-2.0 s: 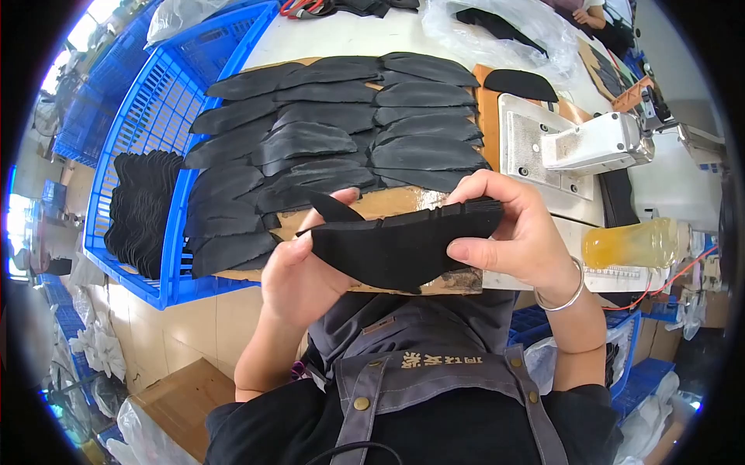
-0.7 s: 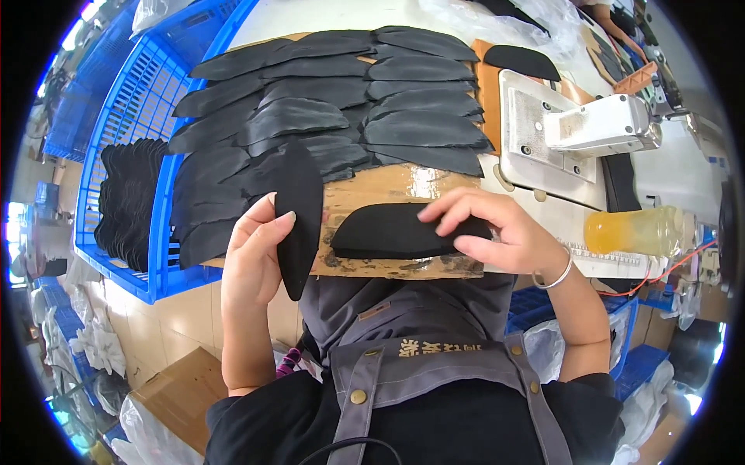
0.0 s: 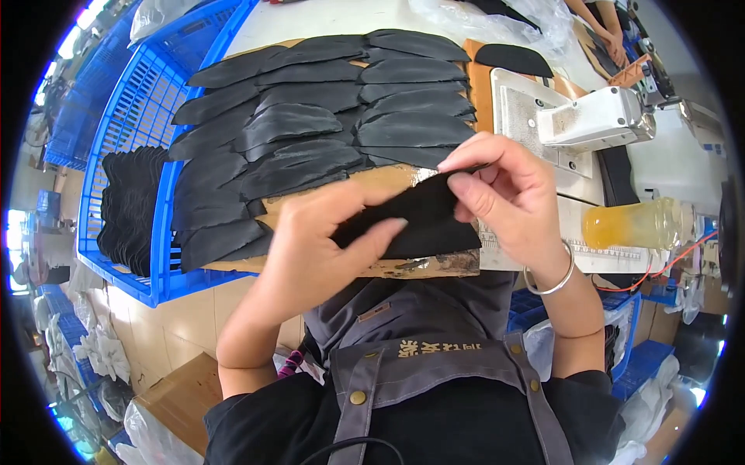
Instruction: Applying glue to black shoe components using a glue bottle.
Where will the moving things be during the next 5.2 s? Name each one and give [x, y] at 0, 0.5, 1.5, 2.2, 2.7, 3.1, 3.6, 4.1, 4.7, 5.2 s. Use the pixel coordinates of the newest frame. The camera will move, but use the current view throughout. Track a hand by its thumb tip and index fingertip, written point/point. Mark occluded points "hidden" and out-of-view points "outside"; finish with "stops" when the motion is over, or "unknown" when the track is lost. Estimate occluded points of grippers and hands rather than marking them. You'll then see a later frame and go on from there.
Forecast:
stack of black shoe pieces: [425, 242] [406, 235] [405, 237] [417, 236] [428, 232] [440, 233] [434, 225] stops
black shoe piece: [410, 209] [408, 226] [405, 231] [418, 230] [431, 227] [442, 229] [433, 218] stops
left hand: [384, 224]/[388, 202] [360, 255]/[374, 239] [368, 268]/[368, 217] [347, 262]/[358, 238] [400, 264]/[391, 187] [398, 265]/[413, 198] [452, 151]/[463, 102] [478, 5]/outside [489, 3]/[478, 1] [521, 18]/[513, 21]
right hand: [451, 186]/[446, 174] [471, 246]/[454, 238] [443, 266]/[434, 215] [465, 282]/[489, 224] [470, 260]/[480, 211] [454, 259]/[457, 211] [497, 258]/[504, 222] [515, 248]/[517, 228] [515, 249]/[515, 233] [517, 250]/[515, 235]

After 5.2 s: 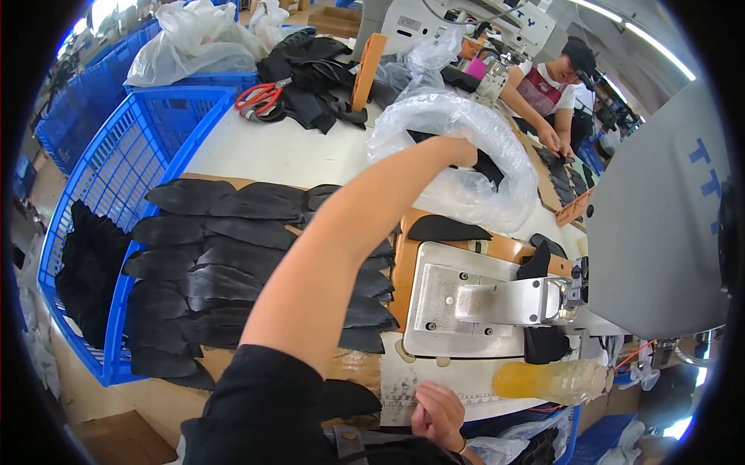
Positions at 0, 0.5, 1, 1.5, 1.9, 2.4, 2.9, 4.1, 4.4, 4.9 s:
stack of black shoe pieces: [347, 400] [347, 400] [347, 400] [347, 400] [347, 400] [347, 400] [347, 400] [327, 393] [329, 390] [323, 386]
black shoe piece: hidden hidden hidden [500, 187] [439, 234] [336, 392] [330, 378] [329, 381] [332, 381] [325, 378]
left hand: [472, 159]/[464, 160] [485, 189]/[478, 180] [497, 206]/[505, 190] [521, 178]/[520, 164] [448, 248]/[451, 245] [333, 428]/[346, 411] [317, 390]/[301, 378] [313, 416]/[319, 365] [318, 412]/[317, 365] [291, 410]/[293, 381]
right hand: [422, 403]/[419, 393] [418, 406]/[416, 395] [416, 406]/[416, 397] [423, 404]/[421, 394] [419, 401]/[418, 392] [401, 404]/[388, 362] [362, 378]/[360, 367] [342, 419]/[335, 365] [344, 416]/[332, 366] [345, 411]/[336, 361]

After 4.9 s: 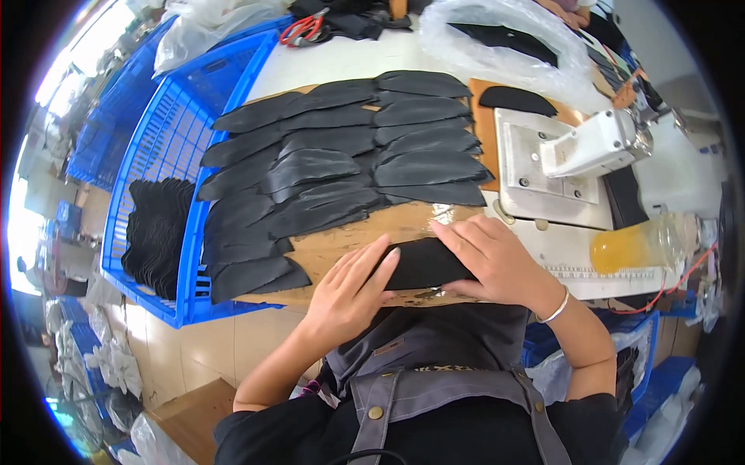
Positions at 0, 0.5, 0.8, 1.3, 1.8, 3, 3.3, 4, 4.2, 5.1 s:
glue bottle: [644, 244] [644, 244] [644, 244] [655, 235] [646, 246] [388, 222] [385, 219] [499, 185] [558, 207] [538, 253]
left hand: [392, 299]/[395, 255] [376, 291]/[364, 284] [356, 286]/[344, 287] [355, 281]/[349, 282] [377, 289]/[369, 282] [371, 297]/[373, 280] [374, 298]/[378, 282] [373, 296]/[376, 280] [373, 291]/[372, 281] [371, 283]/[364, 280]
right hand: [451, 290]/[440, 223] [587, 290]/[592, 263] [614, 282]/[613, 256] [636, 232]/[638, 209] [621, 301]/[643, 249] [375, 286]/[394, 172] [364, 298]/[375, 161] [427, 271]/[417, 203] [477, 270]/[486, 196] [444, 304]/[469, 230]

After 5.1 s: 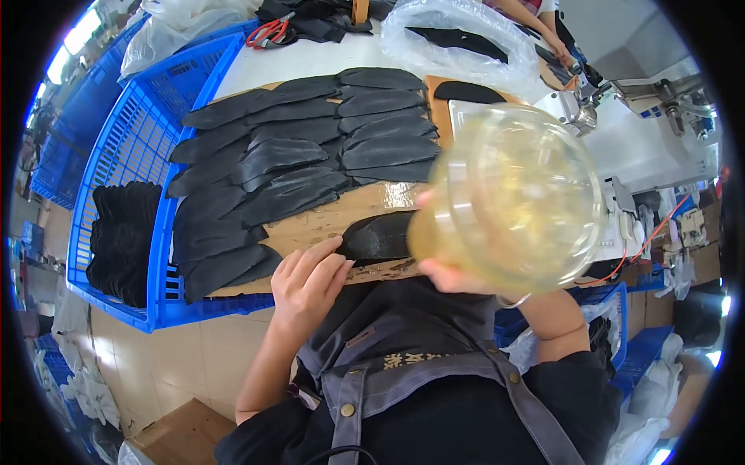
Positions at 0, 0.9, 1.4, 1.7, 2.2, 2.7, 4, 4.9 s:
glue bottle: [503, 203] [550, 214] [545, 219] [535, 221] [522, 215] [522, 215] [522, 215] [552, 197]
black shoe piece: [382, 236] [382, 236] [417, 231] [406, 212] [155, 158] [215, 84] [301, 111] [292, 112]
left hand: [343, 264]/[338, 260] [442, 250]/[453, 205] [438, 228]/[432, 214] [413, 205]/[403, 197] [151, 138]/[150, 146] [216, 47]/[207, 53] [311, 118]/[307, 113] [338, 276]/[340, 254]
right hand: [419, 273]/[438, 193] [564, 221]/[539, 192] [569, 262]/[515, 199] [558, 252]/[513, 199] [549, 241]/[506, 195] [550, 235]/[506, 195] [546, 231]/[502, 196] [542, 244]/[524, 158]

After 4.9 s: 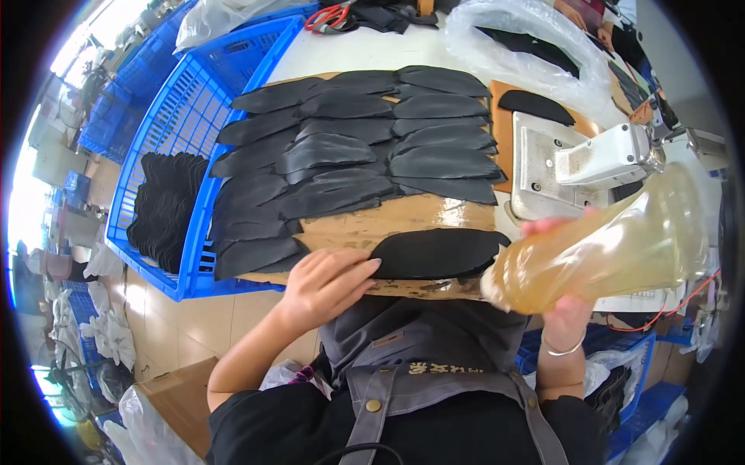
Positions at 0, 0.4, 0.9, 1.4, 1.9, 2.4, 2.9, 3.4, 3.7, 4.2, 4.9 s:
glue bottle: [600, 250] [574, 172] [439, 164] [584, 194] [409, 212] [630, 256] [585, 262] [561, 261] [561, 264] [565, 260] [578, 258]
black shoe piece: [439, 251] [439, 251] [439, 251] [439, 251] [439, 251] [439, 251] [439, 251] [462, 248] [432, 223] [333, 185] [328, 181]
left hand: [368, 282]/[373, 263] [369, 281]/[376, 270] [364, 281]/[371, 265] [363, 276]/[369, 267] [359, 269]/[365, 264] [390, 276]/[361, 265] [472, 274]/[478, 244] [466, 256]/[463, 247] [417, 220]/[407, 215] [332, 178]/[324, 176] [358, 200]/[337, 185]
right hand: [575, 303]/[580, 196] [587, 209]/[548, 132] [370, 290]/[363, 209] [515, 266]/[538, 191] [377, 298]/[391, 206] [607, 270]/[624, 221] [616, 269]/[586, 230] [595, 268]/[549, 221] [595, 274]/[557, 230] [599, 268]/[559, 224] [612, 284]/[576, 222]

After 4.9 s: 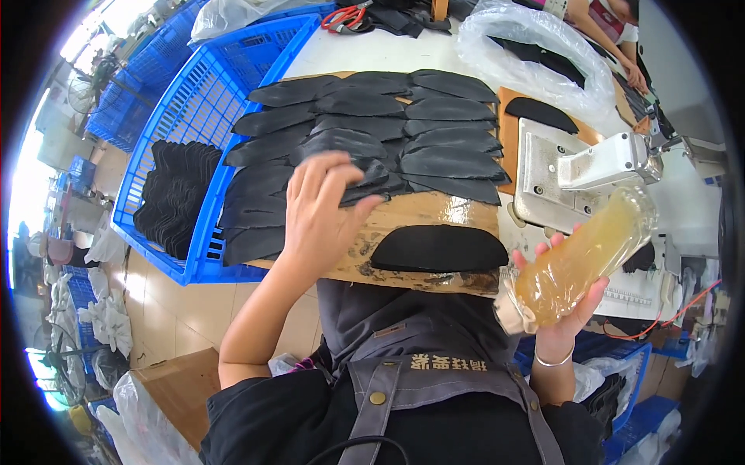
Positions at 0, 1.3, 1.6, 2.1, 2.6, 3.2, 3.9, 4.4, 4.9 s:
glue bottle: [576, 258] [516, 178] [588, 222] [478, 175] [625, 258] [578, 274] [564, 265] stops
black shoe piece: [439, 245] [439, 245] [439, 245] [439, 245] [439, 245] [439, 245] [471, 244] [384, 207] [552, 210]
left hand: [366, 195]/[347, 179] [368, 268]/[377, 257] [369, 266]/[377, 256] [375, 265]/[376, 258] [372, 266]/[364, 259] [479, 278]/[487, 252] [473, 255]/[471, 246] [363, 200]/[345, 196] [534, 223]/[526, 211]
right hand: [609, 285]/[576, 224] [425, 263]/[440, 188] [520, 280]/[550, 216] [390, 284]/[408, 173] [563, 274]/[609, 227] [607, 284]/[578, 242] [592, 279]/[556, 230] unknown

